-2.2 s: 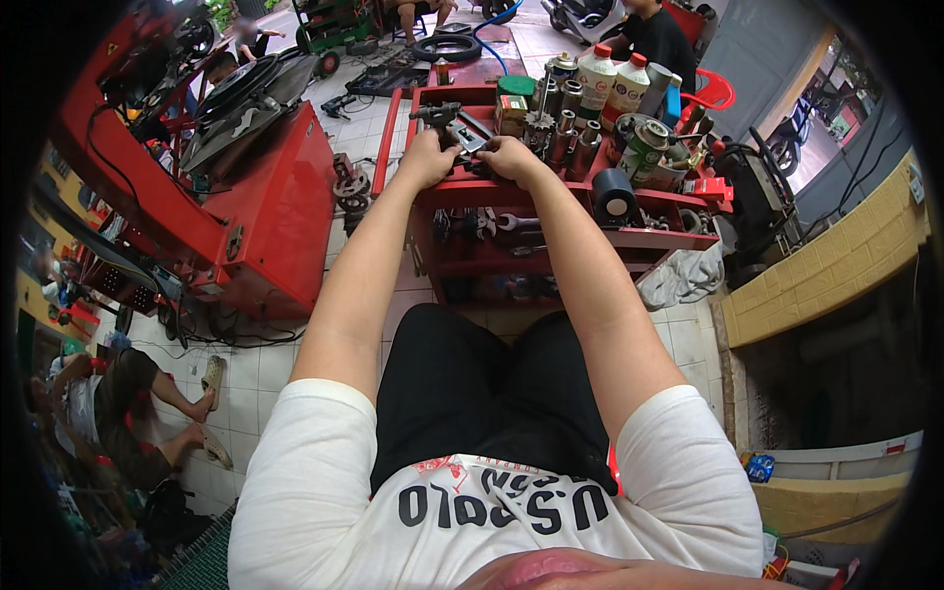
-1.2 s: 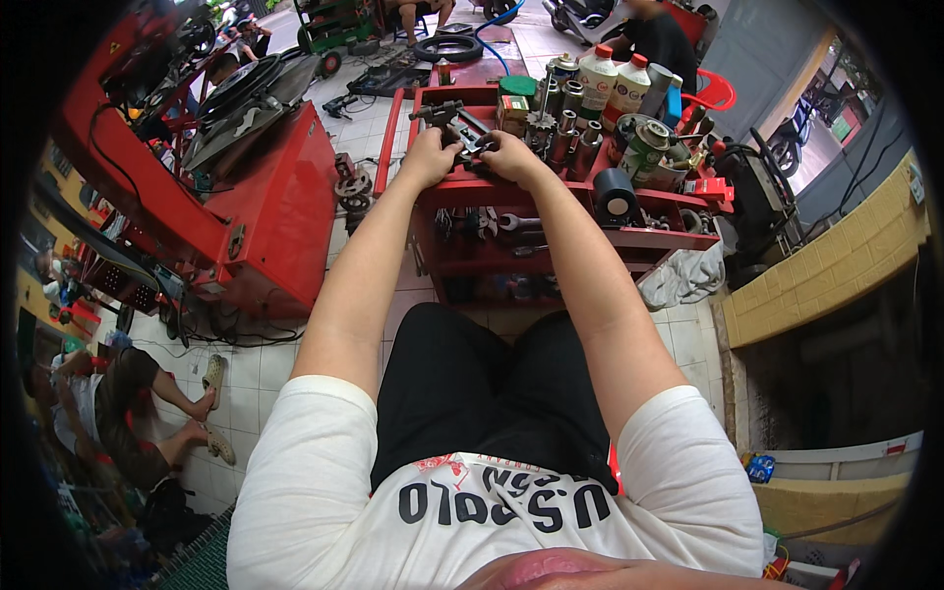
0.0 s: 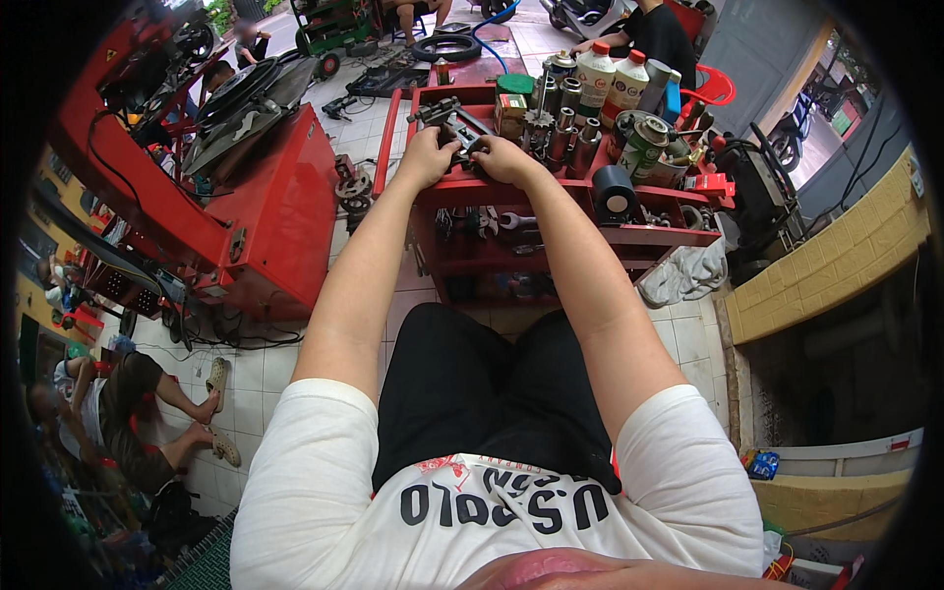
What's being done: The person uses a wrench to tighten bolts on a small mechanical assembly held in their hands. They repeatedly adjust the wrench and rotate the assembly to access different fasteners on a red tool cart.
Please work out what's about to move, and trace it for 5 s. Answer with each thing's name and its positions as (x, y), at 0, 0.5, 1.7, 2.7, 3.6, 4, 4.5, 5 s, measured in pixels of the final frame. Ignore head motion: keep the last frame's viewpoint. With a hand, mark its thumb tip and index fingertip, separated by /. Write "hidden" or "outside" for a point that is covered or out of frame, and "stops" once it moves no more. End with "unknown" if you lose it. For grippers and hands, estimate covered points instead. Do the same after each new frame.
left hand: (458, 142)/(453, 142) (458, 144)/(453, 143) (456, 140)/(449, 141) (449, 128)/(449, 134) (435, 122)/(438, 122) stops
right hand: (471, 156)/(477, 148) (474, 152)/(479, 148) (472, 160)/(474, 146) (468, 167)/(475, 156) (472, 148)/(476, 147) (482, 129)/(485, 147) (475, 136)/(480, 153) (477, 125)/(479, 151)

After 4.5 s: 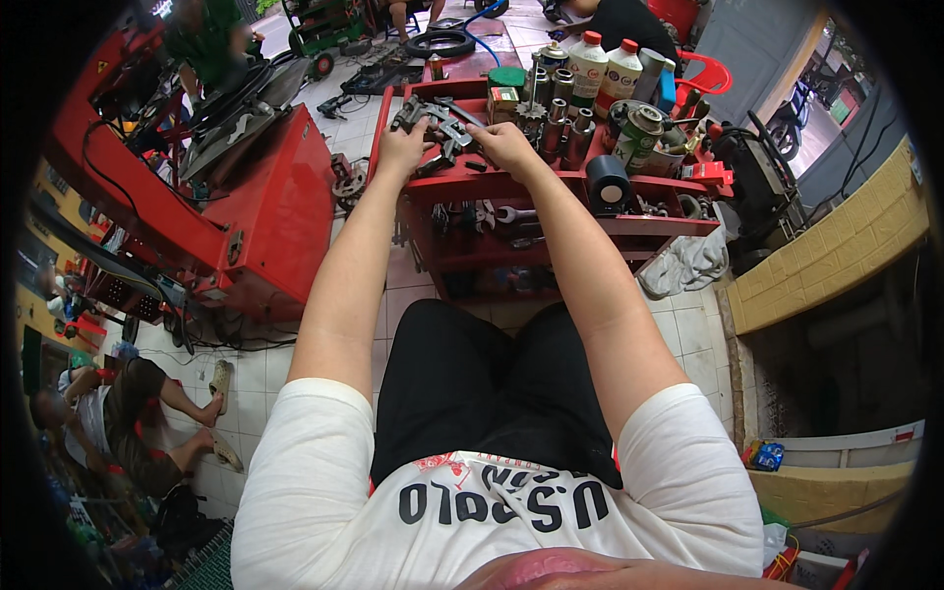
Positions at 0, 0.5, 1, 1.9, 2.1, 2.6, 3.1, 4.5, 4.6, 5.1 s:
left hand: (426, 118)/(430, 118) (419, 118)/(426, 118) (423, 116)/(429, 117) (421, 117)/(428, 118) (423, 117)/(429, 119) (423, 116)/(430, 119) (426, 117)/(431, 119) (449, 129)/(445, 139) stops
right hand: (467, 131)/(473, 148) (468, 119)/(472, 146) (475, 121)/(478, 141) (476, 119)/(478, 140) (470, 125)/(477, 146) (473, 121)/(482, 148) (468, 126)/(477, 145) (468, 128)/(470, 129) stops

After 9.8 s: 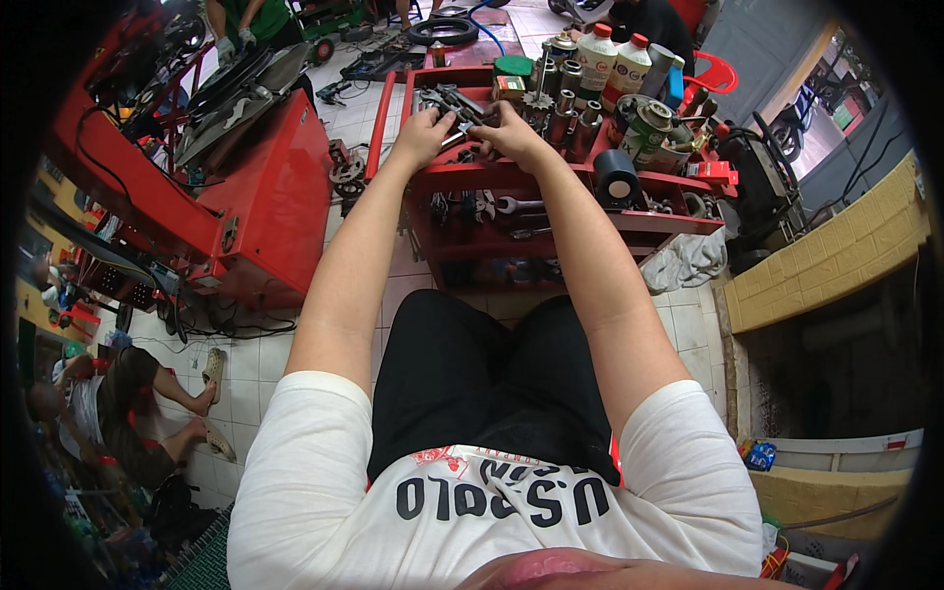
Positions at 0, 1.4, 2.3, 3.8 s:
left hand: (453, 115)/(446, 128) (473, 141)/(466, 139) stops
right hand: (474, 119)/(476, 120) (480, 114)/(484, 112) (477, 124)/(482, 122) (493, 100)/(487, 101)

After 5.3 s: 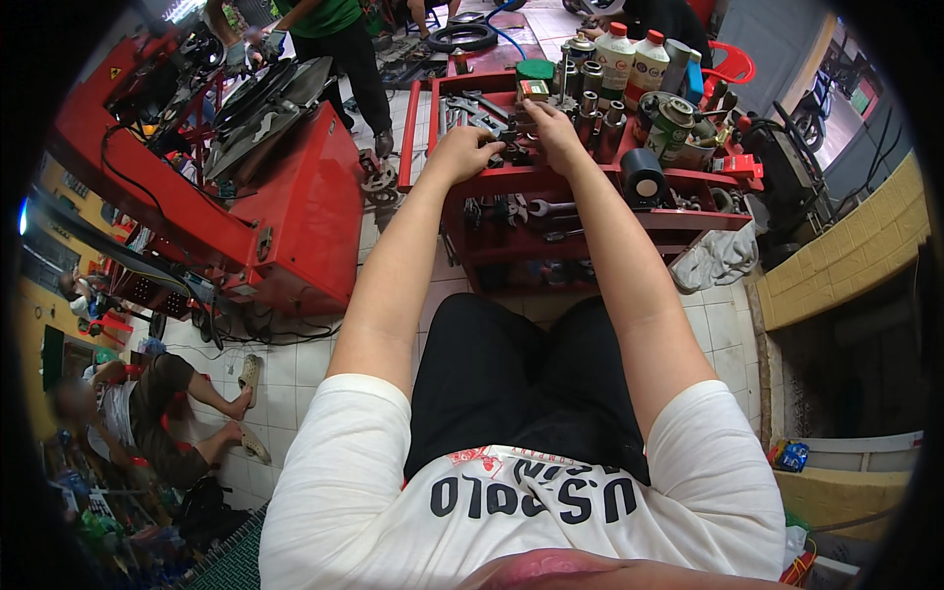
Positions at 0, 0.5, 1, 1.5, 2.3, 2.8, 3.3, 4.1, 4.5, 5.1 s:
right hand: (525, 101)/(515, 106) (518, 107)/(510, 110) (518, 108)/(512, 109) (524, 104)/(517, 105) (509, 118)/(506, 111) (513, 114)/(512, 107) (518, 108)/(514, 103) (505, 123)/(505, 110) (508, 120)/(508, 110) (513, 119)/(515, 105)

